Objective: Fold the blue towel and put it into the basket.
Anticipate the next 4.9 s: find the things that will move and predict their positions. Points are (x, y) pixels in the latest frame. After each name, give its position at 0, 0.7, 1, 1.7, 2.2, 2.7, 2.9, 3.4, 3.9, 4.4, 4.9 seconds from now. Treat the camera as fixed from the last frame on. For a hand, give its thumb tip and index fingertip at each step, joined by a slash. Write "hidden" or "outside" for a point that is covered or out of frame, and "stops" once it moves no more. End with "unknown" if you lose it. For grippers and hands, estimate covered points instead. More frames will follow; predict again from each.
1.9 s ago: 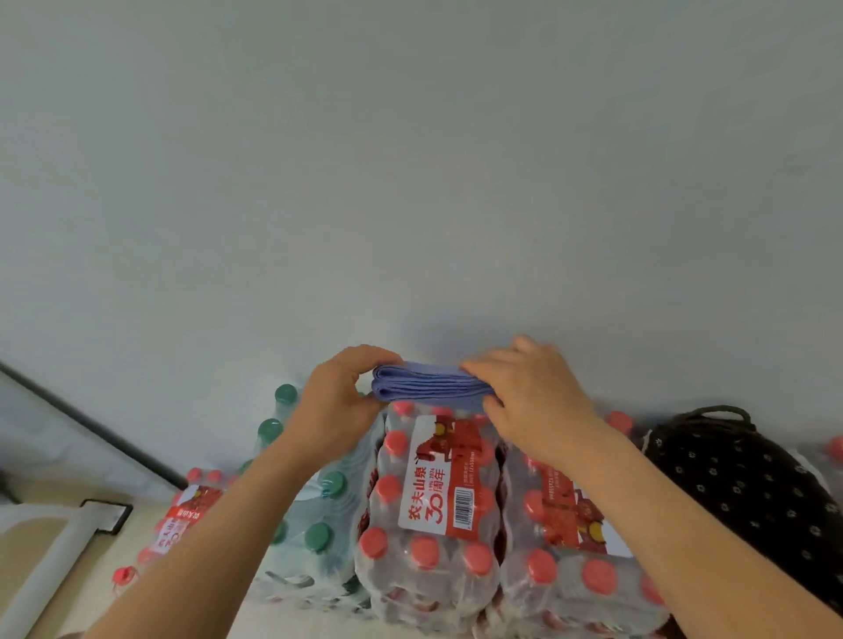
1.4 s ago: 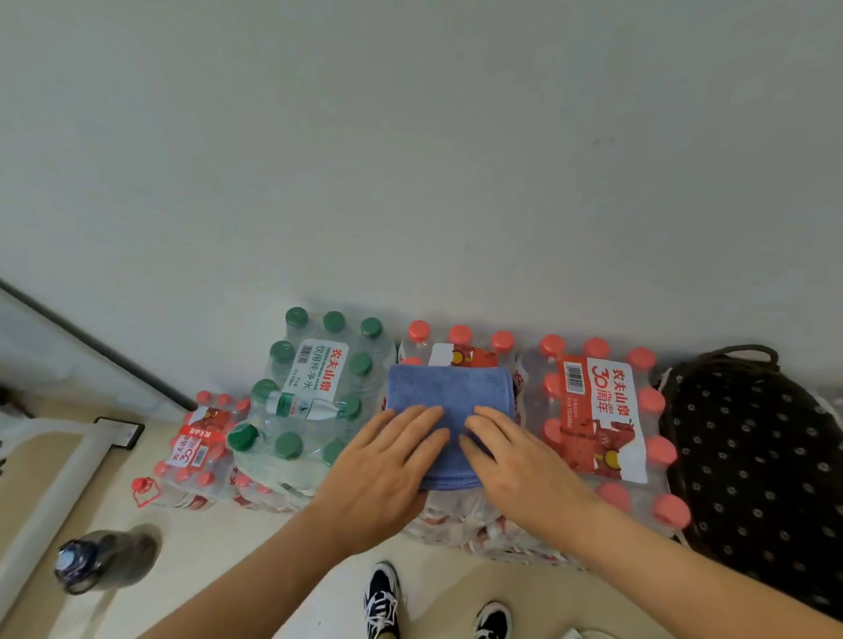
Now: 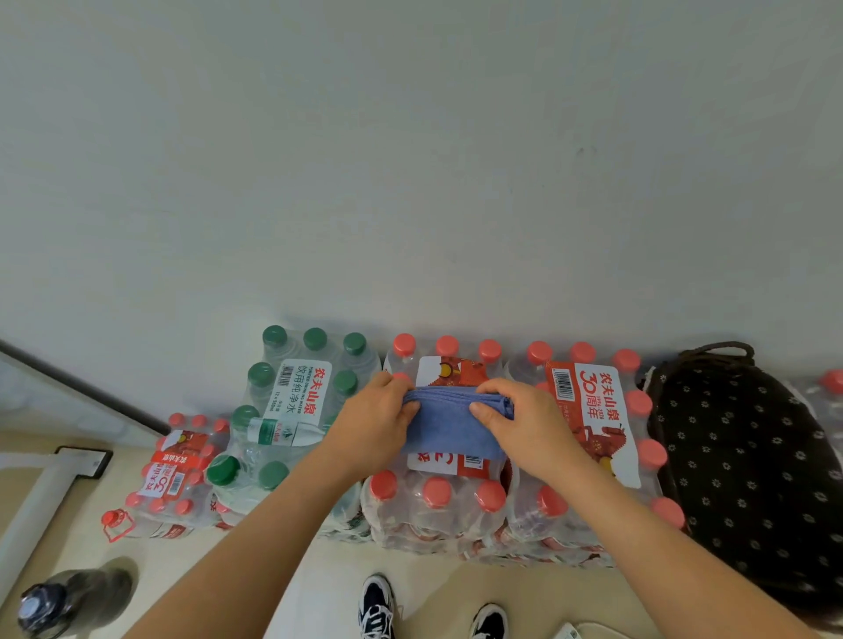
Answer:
blue towel: (454, 422) (440, 407) (437, 412) (439, 404) (425, 424) (441, 435) (453, 436) (787, 428) (769, 427) (754, 417) (745, 405)
left hand: (413, 396)/(407, 398) (413, 379)/(405, 379) (414, 392)/(405, 384) (414, 415)/(414, 402) (415, 418)/(417, 411) (416, 436)/(403, 404) (419, 439)/(411, 413) (707, 405)/(696, 374) (699, 431)/(703, 401) (682, 438)/(710, 399) (692, 440)/(716, 419)
right hand: (472, 402)/(472, 393) (467, 377)/(475, 379) (465, 379)/(472, 384) (506, 427)/(490, 404) (466, 434)/(492, 445) (469, 441)/(501, 408) (490, 445)/(505, 409) (812, 433)/(831, 439) (761, 437)/(769, 432) (732, 434)/(741, 420) (730, 433)/(731, 394)

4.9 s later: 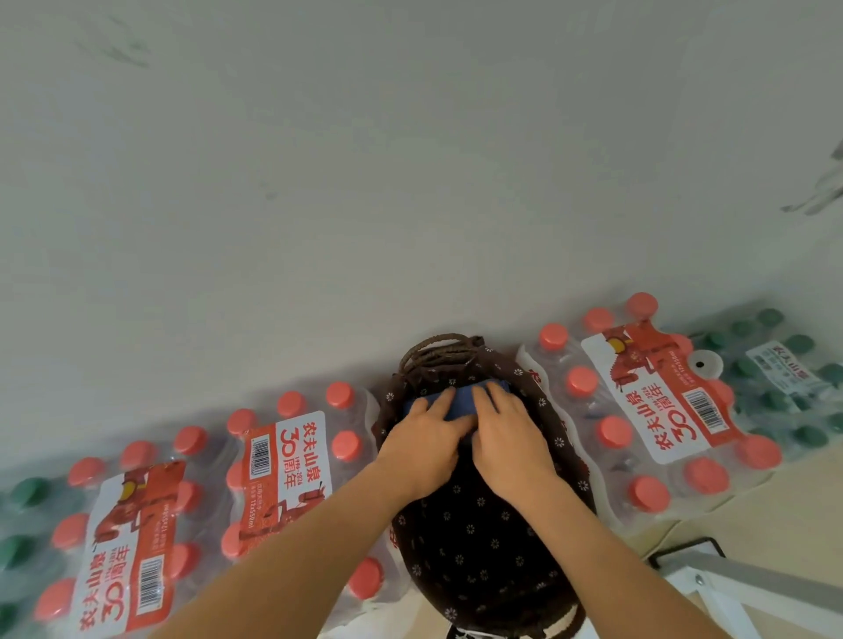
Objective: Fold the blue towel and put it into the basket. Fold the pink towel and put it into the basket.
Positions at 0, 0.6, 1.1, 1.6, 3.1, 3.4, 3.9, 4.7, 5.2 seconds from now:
blue towel: (461, 402) (459, 410) (457, 408) (479, 408) stops
left hand: (449, 444)/(472, 409) (433, 450)/(445, 395) (434, 459)/(450, 415) (140, 536)/(155, 515) outside outside outside outside outside
right hand: (477, 425)/(476, 379) (474, 414)/(470, 381) (470, 430)/(469, 385) (162, 491)/(155, 480) outside outside outside outside outside

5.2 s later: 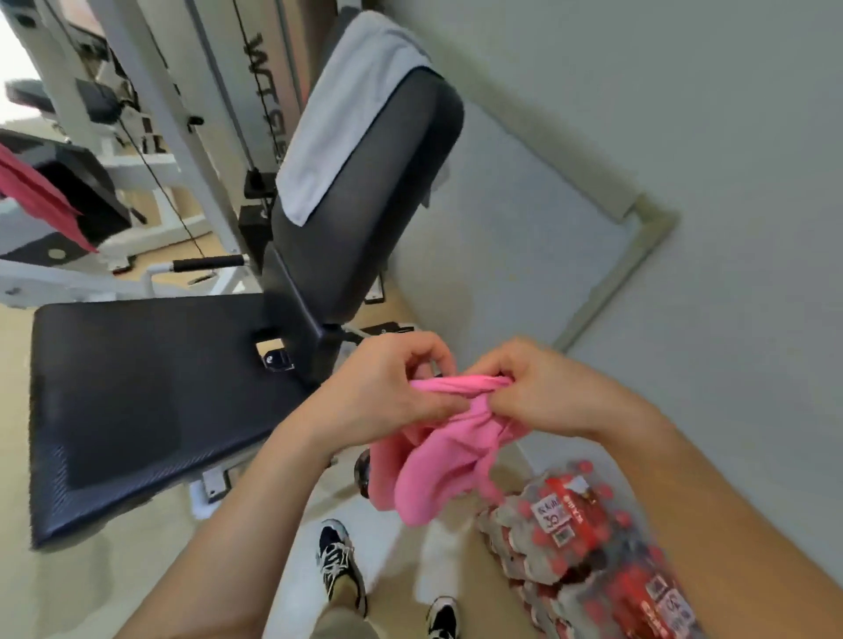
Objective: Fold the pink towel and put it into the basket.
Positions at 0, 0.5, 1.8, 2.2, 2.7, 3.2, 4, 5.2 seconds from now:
pink towel: (445, 441) (741, 586) hidden outside outside outside outside outside
left hand: (471, 405)/(455, 384) outside/(760, 588) unknown
right hand: (493, 408)/(466, 418) outside unknown

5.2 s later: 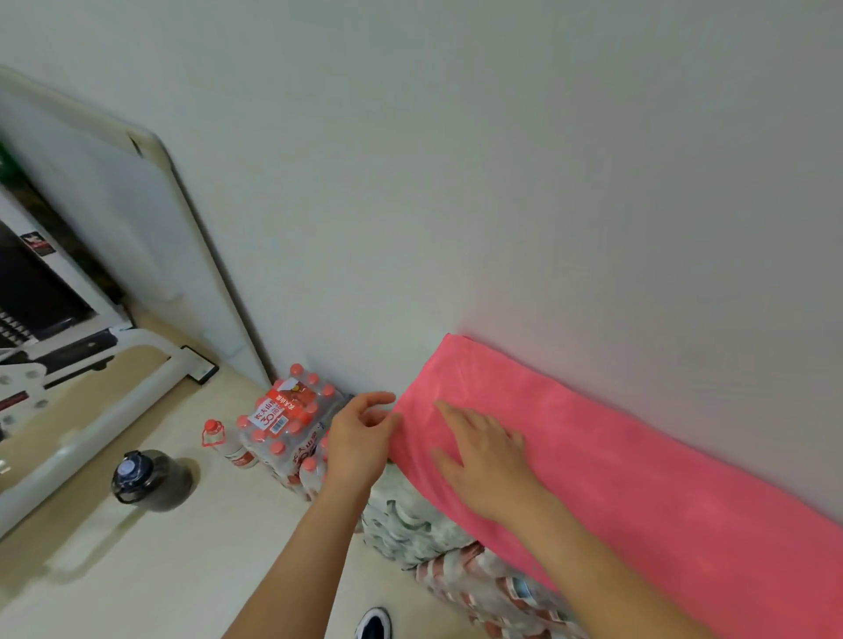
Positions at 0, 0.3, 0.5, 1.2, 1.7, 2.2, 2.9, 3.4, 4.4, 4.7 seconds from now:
pink towel: (619, 494) (592, 480) (546, 482) (520, 477) (547, 485) (662, 515) (718, 578) (733, 577) (728, 600) (708, 591)
left hand: (396, 414)/(397, 398) (376, 424)/(399, 412) (361, 433)/(385, 418) (364, 432)/(384, 434) (406, 438)/(436, 427) (716, 604)/(797, 601) outside (707, 597)/(700, 582) (679, 531)/(691, 525) (827, 536)/(829, 523)
right hand: (435, 445)/(438, 397) (432, 392)/(394, 384) (435, 372)/(417, 381) (459, 324)/(458, 329) (487, 321)/(492, 320) (728, 409)/(712, 382) (839, 547)/(826, 502) outside/(840, 624) outside outside

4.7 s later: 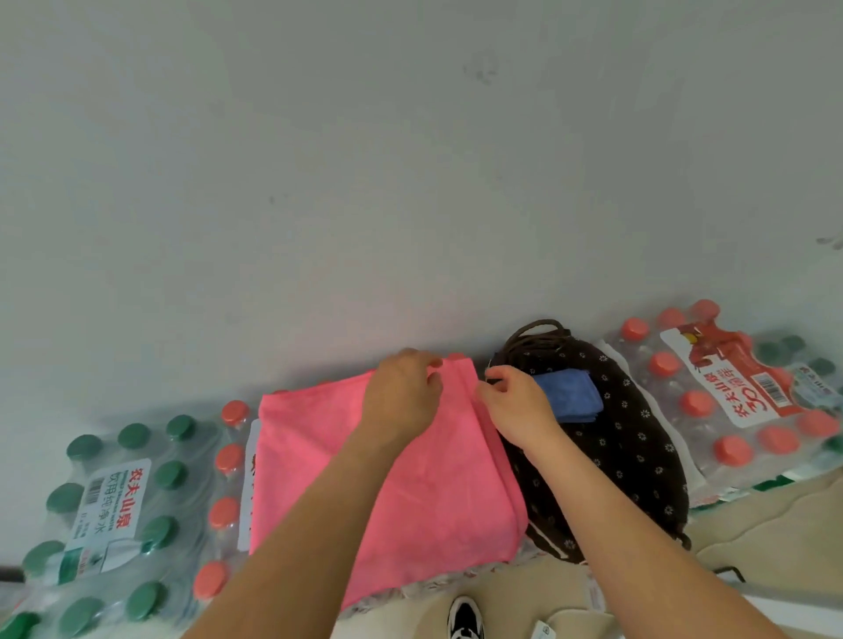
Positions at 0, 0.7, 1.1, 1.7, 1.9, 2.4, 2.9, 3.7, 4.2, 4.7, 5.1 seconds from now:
pink towel: (390, 481) (398, 471) (394, 471) (400, 465) (399, 465) (400, 466) (409, 468) (262, 479) (48, 570) (218, 432) (277, 451)
left hand: (431, 373)/(437, 359) (436, 370)/(439, 363) (433, 371)/(441, 358) (456, 367)/(463, 351) (455, 367)/(460, 353) (456, 364)/(463, 355) (381, 385)/(353, 396) (58, 417)/(42, 428) outside outside (97, 495)/(97, 513)
right hand: (478, 381)/(485, 367) (462, 362)/(460, 361) (458, 363)/(457, 363) (457, 361)/(456, 358) (459, 362)/(456, 358) (463, 360)/(455, 360) (466, 332)/(463, 333) (429, 251)/(429, 256) (381, 293)/(385, 302) (425, 199)/(423, 215) (461, 435)/(458, 443)

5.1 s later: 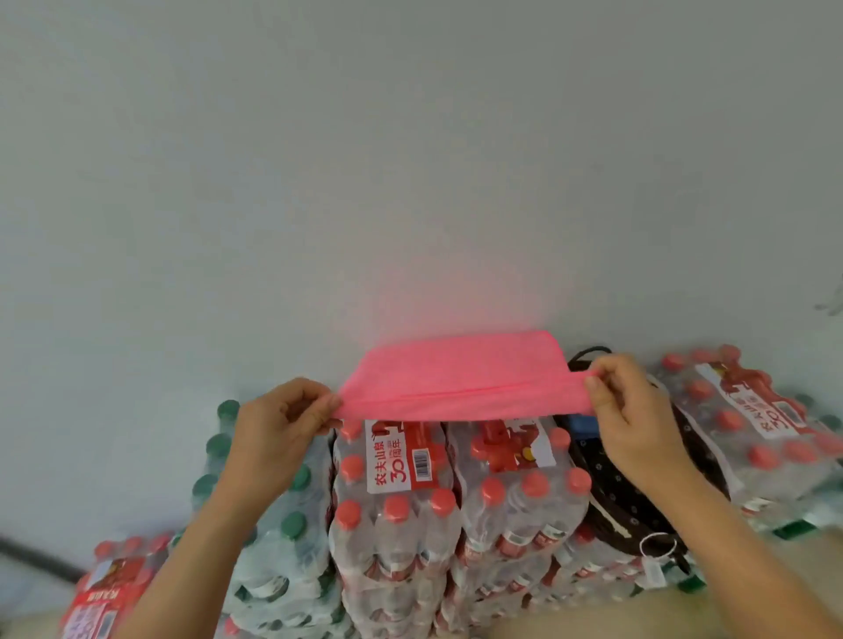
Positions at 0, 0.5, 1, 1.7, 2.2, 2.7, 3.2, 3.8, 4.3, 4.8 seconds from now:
pink towel: (464, 377) (458, 459) (449, 471) (436, 476) (404, 466) (328, 430) (313, 309) (342, 475) (350, 447) (350, 450)
left hand: (335, 398)/(340, 407) (356, 524)/(356, 537) (344, 549)/(330, 525) (317, 564)/(358, 500) (241, 530)/(297, 472) (161, 416)/(182, 387) (96, 339)/(100, 316) (194, 568)/(212, 561) (228, 430)/(245, 417) (238, 429)/(246, 418)
right hand: (588, 377)/(585, 383) (582, 525)/(578, 526) (550, 545)/(565, 558) (356, 456)/(327, 477) (363, 387)/(359, 395) (372, 309)/(369, 310) (437, 252)/(417, 238) (470, 489)/(453, 481) (436, 384)/(428, 379) (431, 387)/(425, 383)

